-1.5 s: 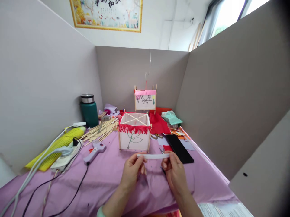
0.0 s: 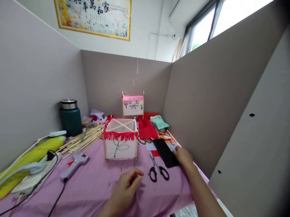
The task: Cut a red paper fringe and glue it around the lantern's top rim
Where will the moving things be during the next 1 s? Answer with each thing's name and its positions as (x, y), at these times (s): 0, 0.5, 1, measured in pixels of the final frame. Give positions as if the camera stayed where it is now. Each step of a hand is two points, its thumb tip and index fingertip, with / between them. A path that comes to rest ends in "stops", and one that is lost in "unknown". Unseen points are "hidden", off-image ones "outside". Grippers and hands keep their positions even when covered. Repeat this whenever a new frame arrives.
white paper strip: (172, 147) (181, 145) (135, 166)
left hand: (141, 175)/(144, 177) (139, 177)/(144, 178) (77, 164)/(74, 162)
right hand: (173, 146)/(176, 149) (173, 140)/(167, 146) (129, 174)/(130, 180)

